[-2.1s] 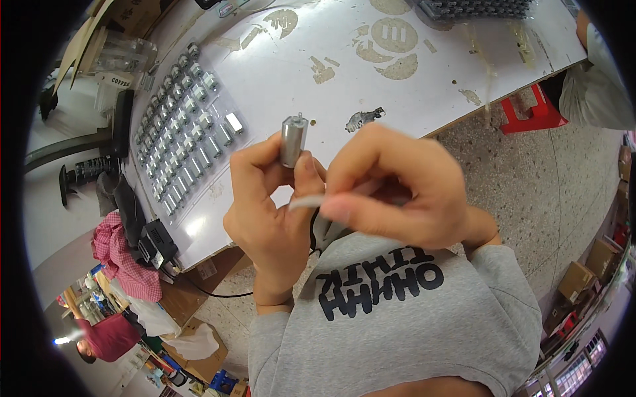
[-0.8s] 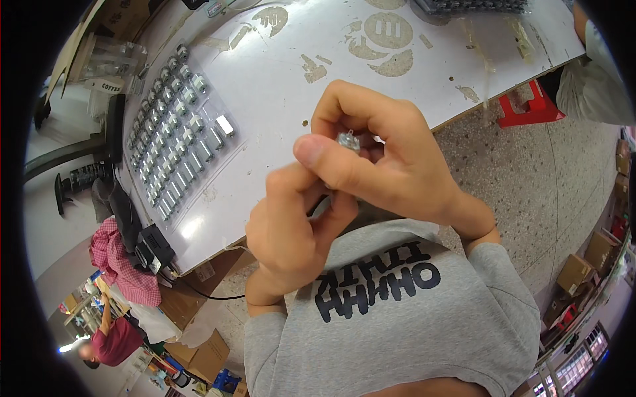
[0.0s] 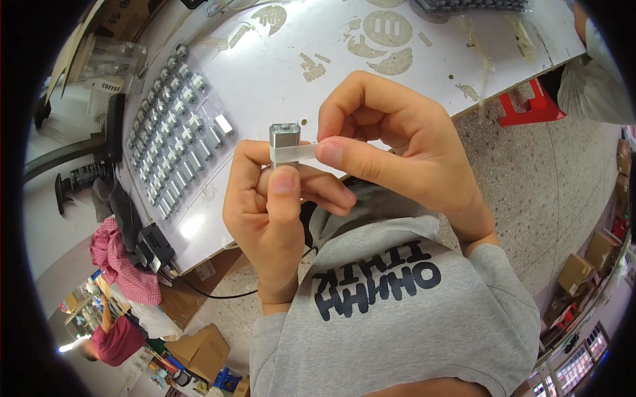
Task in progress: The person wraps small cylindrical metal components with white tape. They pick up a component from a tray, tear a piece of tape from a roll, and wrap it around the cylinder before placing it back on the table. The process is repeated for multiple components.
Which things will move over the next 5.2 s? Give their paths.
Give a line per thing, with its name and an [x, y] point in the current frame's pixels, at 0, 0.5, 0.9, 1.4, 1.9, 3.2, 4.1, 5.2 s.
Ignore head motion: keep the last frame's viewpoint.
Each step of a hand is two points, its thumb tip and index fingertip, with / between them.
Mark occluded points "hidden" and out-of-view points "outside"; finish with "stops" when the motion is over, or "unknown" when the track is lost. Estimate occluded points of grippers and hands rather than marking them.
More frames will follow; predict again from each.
small cylindrical metal motor: [285, 147] [283, 141] [282, 133] [290, 132] [314, 126] [325, 145] [350, 195] [332, 143]
left hand: [281, 162]/[298, 156] [275, 157]/[296, 145] [278, 145]/[285, 137] [276, 146]/[304, 141] [286, 136]/[336, 136] [323, 168]/[309, 114] [377, 228]/[339, 158] [338, 159]/[317, 112]
right hand: [329, 160]/[331, 144] [328, 163]/[330, 146] [328, 151]/[330, 136] [323, 142]/[322, 125] [326, 131]/[313, 116] [342, 153]/[350, 163] [384, 196]/[381, 194] [346, 153]/[355, 160]

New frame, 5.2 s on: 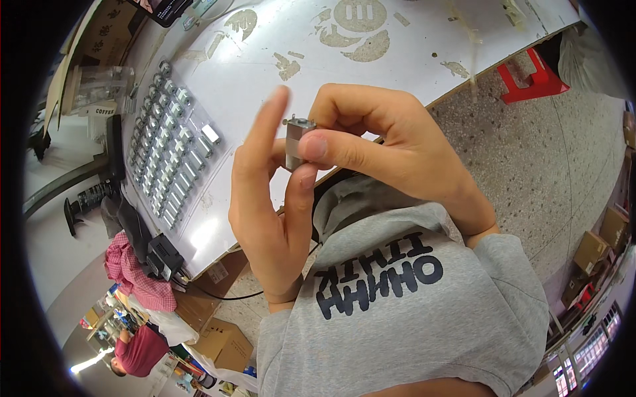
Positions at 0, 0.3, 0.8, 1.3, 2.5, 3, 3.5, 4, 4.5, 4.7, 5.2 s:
small cylindrical metal motor: [298, 145] [302, 151] [297, 145] [305, 164] [311, 161] [309, 182] [310, 183] [335, 141] [322, 136] [317, 145] [326, 145]
left hand: [304, 161]/[283, 114] [296, 168]/[290, 115] [268, 160]/[284, 111] [302, 195]/[292, 125] [328, 184]/[310, 130] [353, 201]/[304, 146] [333, 228]/[293, 145] [343, 156]/[313, 90] [336, 159]/[314, 106] [329, 166]/[295, 117] [326, 168]/[298, 111]
right hand: [311, 153]/[326, 158] [330, 149]/[330, 164] [326, 163]/[323, 163] [323, 183]/[344, 170] [349, 190]/[354, 183] [352, 210]/[364, 203] [349, 190]/[364, 190] [362, 151]/[370, 158] [367, 152]/[358, 144] [368, 159]/[362, 148] [355, 163]/[362, 152]

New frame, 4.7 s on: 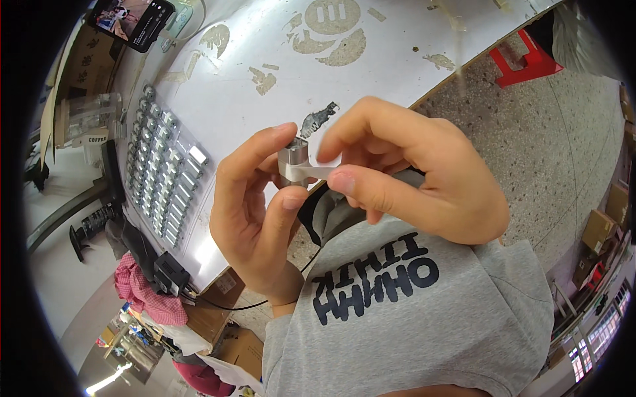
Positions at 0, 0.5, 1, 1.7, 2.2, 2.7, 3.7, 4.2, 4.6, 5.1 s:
small cylindrical metal motor: [294, 164] [306, 161] [301, 160] [319, 177] [111, 62] [128, 25] hidden hidden [121, 214] [133, 163]
roll of white tape: hidden hidden hidden hidden [470, 175] [330, 36] [170, 19] [171, 36] [230, 45] [247, 42]
left hand: [308, 184]/[270, 137] [301, 190]/[270, 132] [323, 175]/[310, 133] [338, 177]/[349, 156] [150, 57]/[145, 53] [169, 28]/[160, 16] [130, 21]/[124, 9] [66, 115]/[67, 102] [147, 213]/[138, 209] [173, 160]/[166, 151]
right hand: [344, 176]/[339, 164] [332, 181]/[338, 168] [339, 178]/[347, 165] [370, 211]/[367, 209] [614, 186]/[600, 187] unknown

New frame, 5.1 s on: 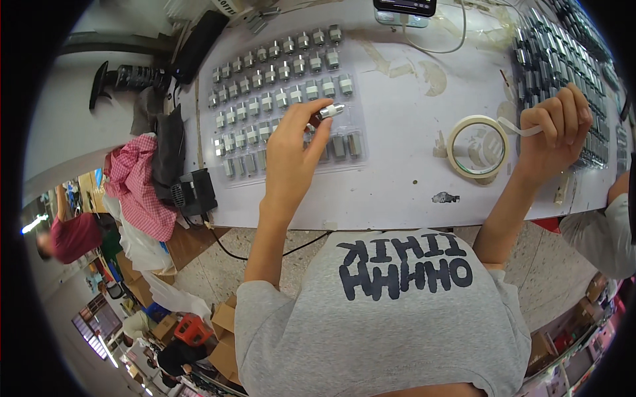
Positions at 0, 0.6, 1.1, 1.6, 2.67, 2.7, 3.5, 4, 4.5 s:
roll of white tape: [478, 147] [483, 148] [495, 149] [499, 154] [500, 121] [496, 119] [468, 148] [492, 178] [455, 178]
left hand: [331, 124]/[327, 108] [335, 118]/[330, 104] [338, 127]/[339, 118] [339, 132]/[340, 120] outside outside [442, 141]/[445, 106] [442, 187]/[454, 171] [452, 199]/[477, 201]
right hand: [590, 116]/[584, 122] [598, 124]/[591, 129] [587, 119]/[583, 127] [585, 114]/[583, 125] [529, 201]/[534, 194] [525, 200]/[530, 193] [454, 141]/[458, 119] [453, 190]/[530, 119] [442, 195]/[462, 143]

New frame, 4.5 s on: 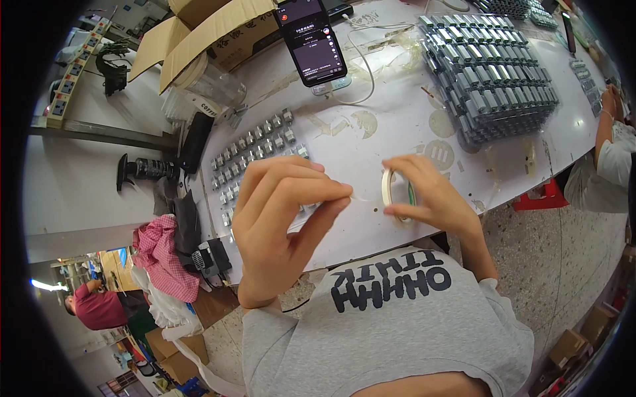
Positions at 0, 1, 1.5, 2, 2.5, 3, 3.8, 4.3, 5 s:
roll of white tape: [397, 193] [552, 159] [535, 195] [559, 185] [588, 182] [561, 140] [569, 168] [555, 151] [563, 151]
left hand: [340, 196]/[336, 187] [313, 170]/[303, 174] [230, 138]/[233, 143] [235, 139]/[237, 144] [224, 139]/[225, 143] [164, 146]/[167, 146] [146, 179]/[145, 171] [248, 158]/[241, 152] [227, 184]/[222, 180]
right hand: [392, 211]/[392, 163] [578, 186]/[574, 189] [558, 177]/[544, 180] [580, 196]/[576, 201] [584, 168]/[593, 181] [571, 142]/[564, 136] [561, 148]/[560, 144] [553, 145]/[551, 150] [530, 158]/[538, 145]

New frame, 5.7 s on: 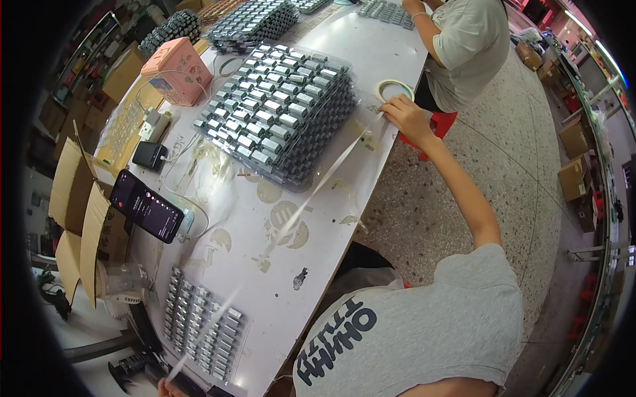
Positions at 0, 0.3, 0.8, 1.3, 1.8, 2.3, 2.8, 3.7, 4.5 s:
roll of white tape: [395, 93] [395, 93] [395, 93] [395, 93] [395, 93] [395, 93] [394, 108] [459, 97] [436, 69]
left hand: [169, 381]/[170, 379] [222, 382]/[223, 386] [242, 372]/[240, 379] [228, 296]/[210, 291] [381, 115]/[367, 115] [384, 116]/[373, 128] [391, 121]/[387, 134] [301, 297]/[310, 298] [246, 377]/[255, 375]
right hand: [386, 115]/[385, 109] [386, 114]/[385, 109] [385, 117]/[384, 111] [382, 117]/[382, 112] [383, 116]/[383, 111] [384, 117]/[385, 113] [406, 106]/[407, 98] [466, 84]/[460, 75] [429, 58]/[427, 53]

